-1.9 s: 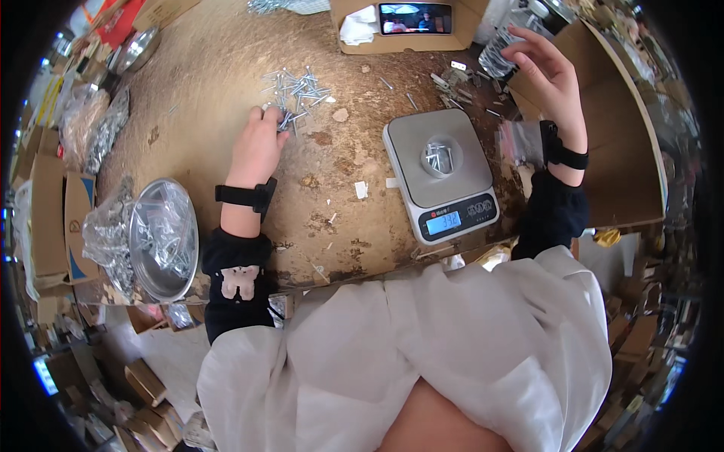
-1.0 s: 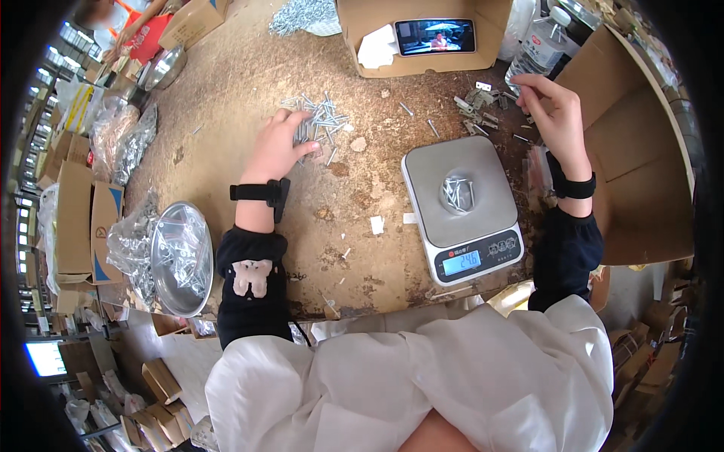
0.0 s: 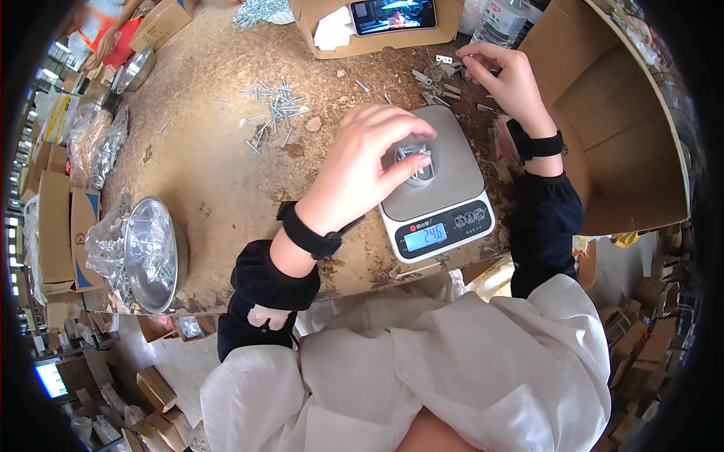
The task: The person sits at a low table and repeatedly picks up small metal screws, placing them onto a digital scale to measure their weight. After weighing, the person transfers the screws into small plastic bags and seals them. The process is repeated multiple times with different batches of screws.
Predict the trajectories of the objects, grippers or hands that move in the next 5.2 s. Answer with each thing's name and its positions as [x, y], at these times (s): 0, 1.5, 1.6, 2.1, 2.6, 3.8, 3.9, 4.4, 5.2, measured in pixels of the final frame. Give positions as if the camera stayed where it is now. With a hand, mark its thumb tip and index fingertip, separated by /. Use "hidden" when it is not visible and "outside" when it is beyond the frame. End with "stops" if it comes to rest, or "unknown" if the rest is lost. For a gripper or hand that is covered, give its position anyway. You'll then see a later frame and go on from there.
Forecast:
pinch of silver screws: hidden hidden hidden [276, 124] [283, 109] hidden hidden hidden hidden
left hand: [422, 154]/[427, 133] [314, 180]/[284, 123] [305, 164]/[267, 112] [284, 132]/[272, 124] [287, 116]/[282, 112] [302, 104]/[292, 94] [292, 103]/[283, 93] [244, 105]/[242, 90] [299, 134]/[293, 122]
right hand: [466, 61]/[461, 54] [460, 70]/[455, 63] [462, 72]/[455, 64] [458, 76]/[453, 70] [459, 74]/[452, 67] [442, 81]/[436, 71] [442, 80]/[437, 72] [460, 68]/[454, 59] [453, 105]/[455, 95]

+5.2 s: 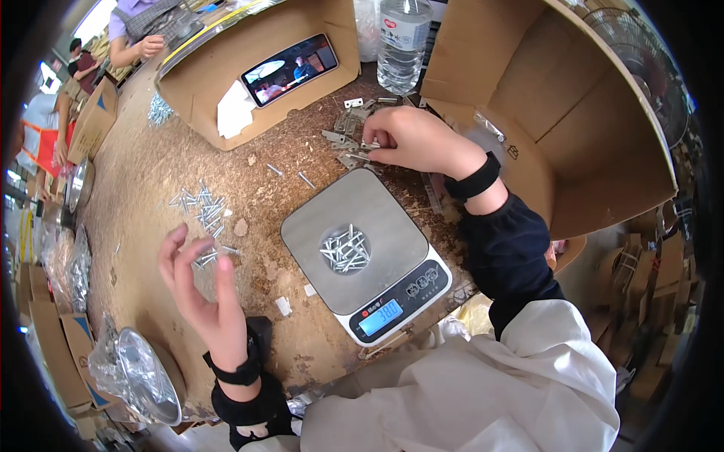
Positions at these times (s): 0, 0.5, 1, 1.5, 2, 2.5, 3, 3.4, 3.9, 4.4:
small metal hinge plates: [369, 147] [366, 153] [372, 131] [404, 151] [402, 142] [381, 123] [379, 136] [368, 131] [345, 246] [345, 245]
left hand: [223, 260]/[213, 249] [262, 284]/[254, 274] [266, 286]/[262, 275] [276, 287]/[270, 278] [276, 281]/[270, 274] [272, 273]/[267, 270] [278, 277]/[272, 271] [268, 266]/[264, 263] [270, 268]/[263, 264] [289, 275]/[285, 271]
right hand: [377, 154]/[376, 141] [381, 167]/[384, 161] [384, 135]/[389, 130] [413, 160]/[419, 152] [405, 157]/[408, 145] [383, 131]/[379, 125] [380, 139]/[376, 135] [374, 149]/[360, 140] [376, 234]/[355, 242] [464, 162]/[480, 163]

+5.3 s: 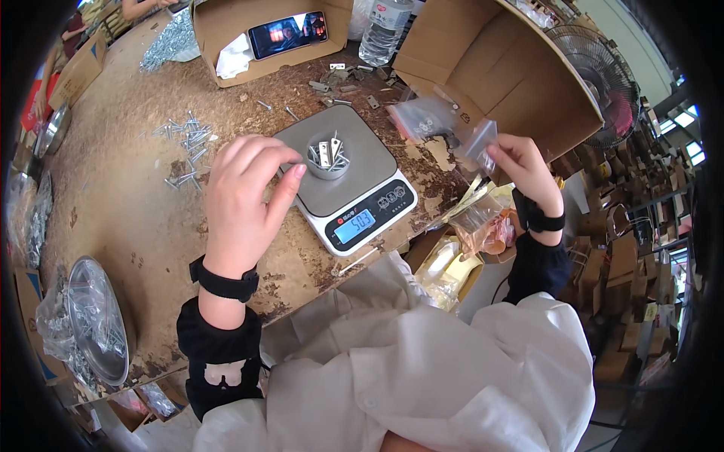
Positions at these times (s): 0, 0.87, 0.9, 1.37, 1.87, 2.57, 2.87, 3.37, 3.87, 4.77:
small clear zip bag: [476, 146] [320, 172] [318, 174] [333, 236] [323, 221] [324, 233] [364, 303] hidden hidden hidden
left hand: [299, 167]/[288, 161] [318, 195]/[308, 183] [318, 198]/[309, 187] [334, 226]/[302, 224] [304, 199]/[304, 219] [377, 273]/[357, 176] [398, 312]/[404, 288] [493, 295]/[500, 280] [469, 294]/[467, 285] [459, 307]/[464, 294]
right hand: [487, 145]/[490, 154] [324, 172]/[353, 158] [324, 174]/[347, 158] [323, 195]/[304, 187] [330, 206]/[314, 184] [342, 254]/[347, 227] [432, 212]/[379, 193] [343, 293]/[334, 320] [387, 309]/[351, 337] [368, 334]/[359, 341]

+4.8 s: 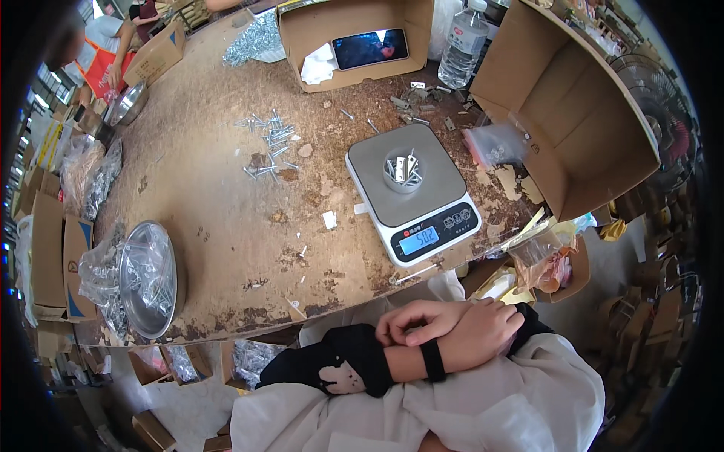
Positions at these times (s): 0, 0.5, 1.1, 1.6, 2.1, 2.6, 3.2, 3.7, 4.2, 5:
small translucent plastic cup: [403, 172] [403, 172] [403, 172] [403, 172] [403, 172] [403, 172] [403, 172] [403, 172] [403, 172] [425, 185]
small clear zip bag: hidden hidden hidden hidden hidden hidden hidden [449, 285] [362, 185] [399, 204]
left hand: [501, 339]/[508, 326] [506, 341]/[511, 332] [517, 346]/[514, 342] [516, 347]/[513, 344] [515, 348]/[512, 343] [512, 347]/[510, 342] [510, 344]/[507, 342] [447, 276]/[478, 256] [369, 181]/[366, 138] [441, 222]/[428, 169]
right hand: [410, 344]/[399, 350] [422, 350]/[409, 349] [424, 347]/[420, 351] [437, 351]/[417, 354] [426, 343]/[401, 357] [431, 340]/[402, 351] [426, 334]/[410, 352] [509, 261]/[501, 246] [425, 204]/[385, 137] [420, 217]/[391, 132]

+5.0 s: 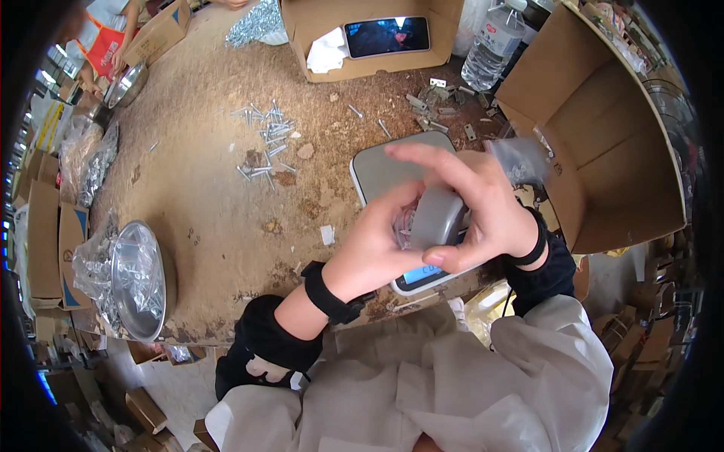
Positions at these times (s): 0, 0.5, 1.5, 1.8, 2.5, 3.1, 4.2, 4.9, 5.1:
small translucent plastic cup: [437, 219] [448, 201] [423, 174] [418, 169] stops
small clear zip bag: [405, 229] [408, 230] [388, 236] [407, 218] [396, 219] [410, 244] [93, 263] hidden hidden
left hand: [449, 256]/[442, 190] [445, 252]/[441, 194] [426, 256]/[396, 160] [401, 216]/[397, 207] [359, 224]/[347, 228] [404, 246]/[405, 238] [102, 252]/[100, 247] [238, 99]/[217, 104] [263, 123]/[252, 113]
right hand: [427, 257]/[403, 149] [453, 214]/[408, 130] [411, 240]/[411, 226] [424, 217]/[441, 202] [428, 238]/[440, 223] [420, 243]/[438, 232] [442, 209]/[471, 212] [429, 219]/[445, 216] [428, 207]/[438, 198]

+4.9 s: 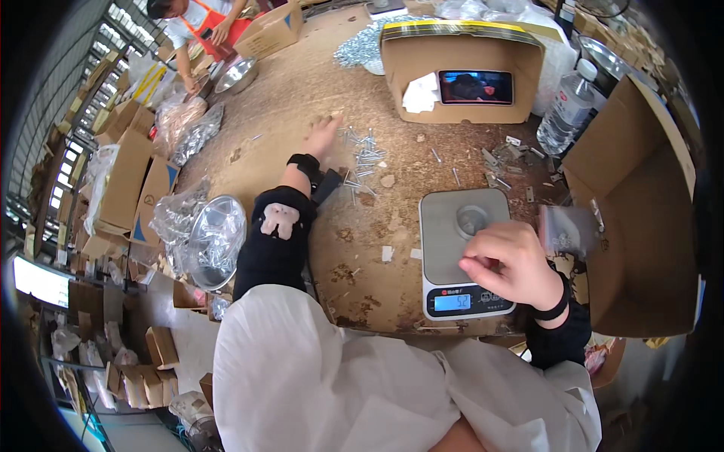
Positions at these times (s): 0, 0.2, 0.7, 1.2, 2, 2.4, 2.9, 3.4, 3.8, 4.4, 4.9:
small translucent plastic cup: [473, 220] [473, 220] [459, 211] [378, 158] [377, 168] [396, 167] [465, 250] stops
handful of silver screws: hidden hidden [368, 165] [369, 163] [367, 172] [385, 162] [463, 249] stops
left hand: [340, 115]/[321, 114] [359, 144]/[351, 131] [364, 205]/[347, 152] [375, 185]/[356, 163] [359, 159]/[374, 152] [340, 146]/[345, 140] [368, 173]/[370, 168] [362, 177]/[363, 172] [363, 180]/[363, 176] [357, 176]/[359, 173] [370, 206]/[369, 195]
right hand: [464, 262]/[478, 264] [466, 253]/[477, 247] [456, 236]/[449, 170] [401, 159]/[387, 144] [374, 181]/[368, 155] [400, 191]/[388, 147] [471, 274]/[469, 231] [529, 168]/[523, 133] [507, 167]/[500, 150] [511, 156]/[512, 144] [514, 153]/[513, 143]

